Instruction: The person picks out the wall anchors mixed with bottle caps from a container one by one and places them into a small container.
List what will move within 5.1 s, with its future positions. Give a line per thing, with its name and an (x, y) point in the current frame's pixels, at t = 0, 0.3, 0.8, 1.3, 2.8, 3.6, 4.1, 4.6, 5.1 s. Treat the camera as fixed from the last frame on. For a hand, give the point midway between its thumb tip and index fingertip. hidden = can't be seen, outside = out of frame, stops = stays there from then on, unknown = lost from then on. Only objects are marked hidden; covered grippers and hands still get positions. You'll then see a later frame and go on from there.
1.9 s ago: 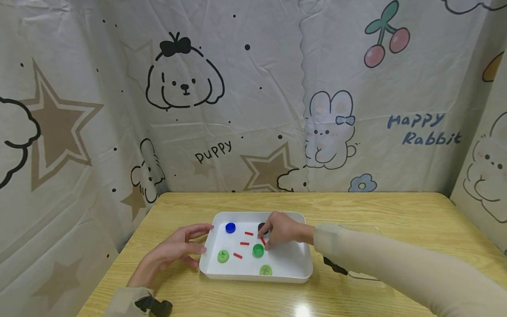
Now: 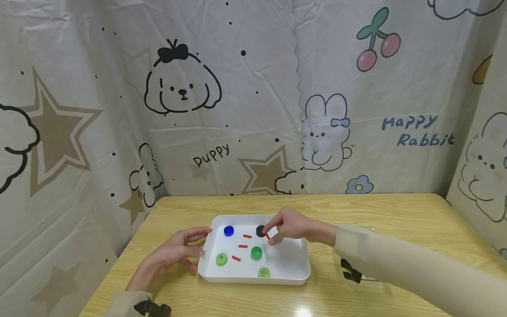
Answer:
red wall anchor: (268, 236) (272, 234) (282, 231) (295, 228) (347, 228) (361, 237) (361, 245) stops
right hand: (266, 237) (270, 234) (280, 231) (292, 228) (341, 229) (355, 235) (355, 237) (344, 233) (314, 232)

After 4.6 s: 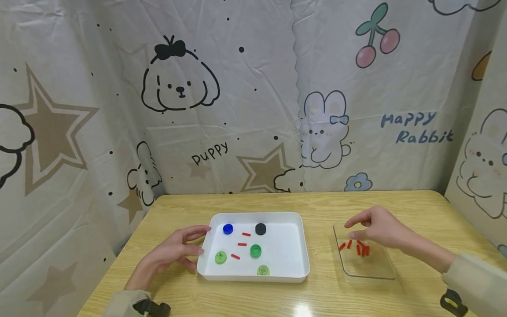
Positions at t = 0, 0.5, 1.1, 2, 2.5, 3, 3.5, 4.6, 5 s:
right hand: (343, 230) (313, 230) (286, 229) (256, 231) (252, 232) (251, 235) (251, 236) (243, 237) (244, 237)

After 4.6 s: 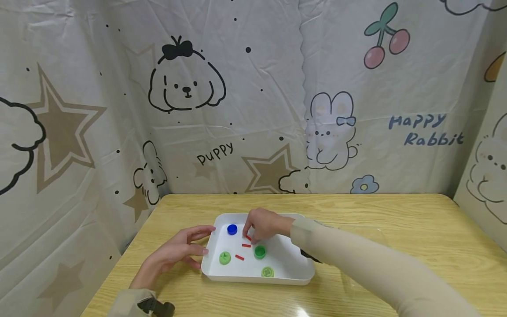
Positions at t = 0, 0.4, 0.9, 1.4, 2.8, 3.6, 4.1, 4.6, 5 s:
red wall anchor: (249, 238) (249, 238) (249, 237) (249, 236) (266, 229) (298, 225) (325, 227) (348, 235) (357, 244)
right hand: (247, 238) (248, 238) (248, 237) (249, 235) (266, 229) (297, 226) (321, 226) (344, 233) (352, 243)

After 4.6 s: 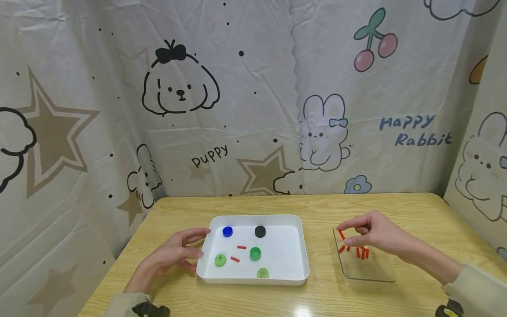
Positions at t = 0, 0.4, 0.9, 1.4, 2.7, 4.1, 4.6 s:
red wall anchor: (341, 234) (350, 243) (349, 248) (346, 258) hidden hidden hidden
right hand: (337, 233) (345, 242) (345, 247) (344, 248) (257, 236) (241, 243) (240, 245)

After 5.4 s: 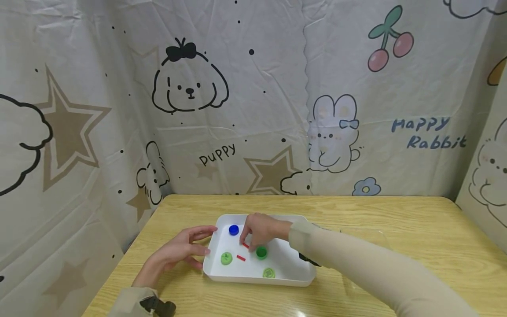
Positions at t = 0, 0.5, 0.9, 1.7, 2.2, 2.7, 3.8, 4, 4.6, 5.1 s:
red wall anchor: (246, 246) (244, 243) (245, 241) (248, 234) (258, 228) (275, 228) (344, 233) (349, 234) (360, 244) (361, 249)
right hand: (244, 245) (244, 243) (244, 240) (248, 234) (258, 229) (274, 228) (340, 232) (345, 234) (355, 242) (356, 247)

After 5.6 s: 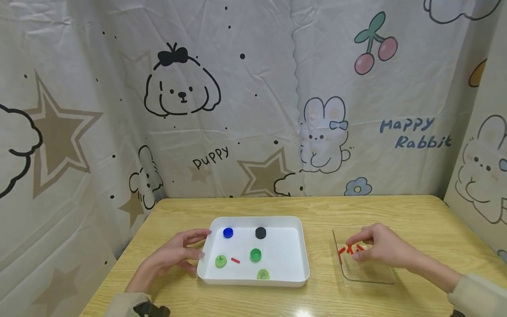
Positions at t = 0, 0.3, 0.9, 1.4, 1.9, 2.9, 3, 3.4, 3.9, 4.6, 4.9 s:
right hand: (345, 249) (345, 250) (326, 242) (291, 243) (269, 246) (241, 254) (240, 253) (236, 256) stops

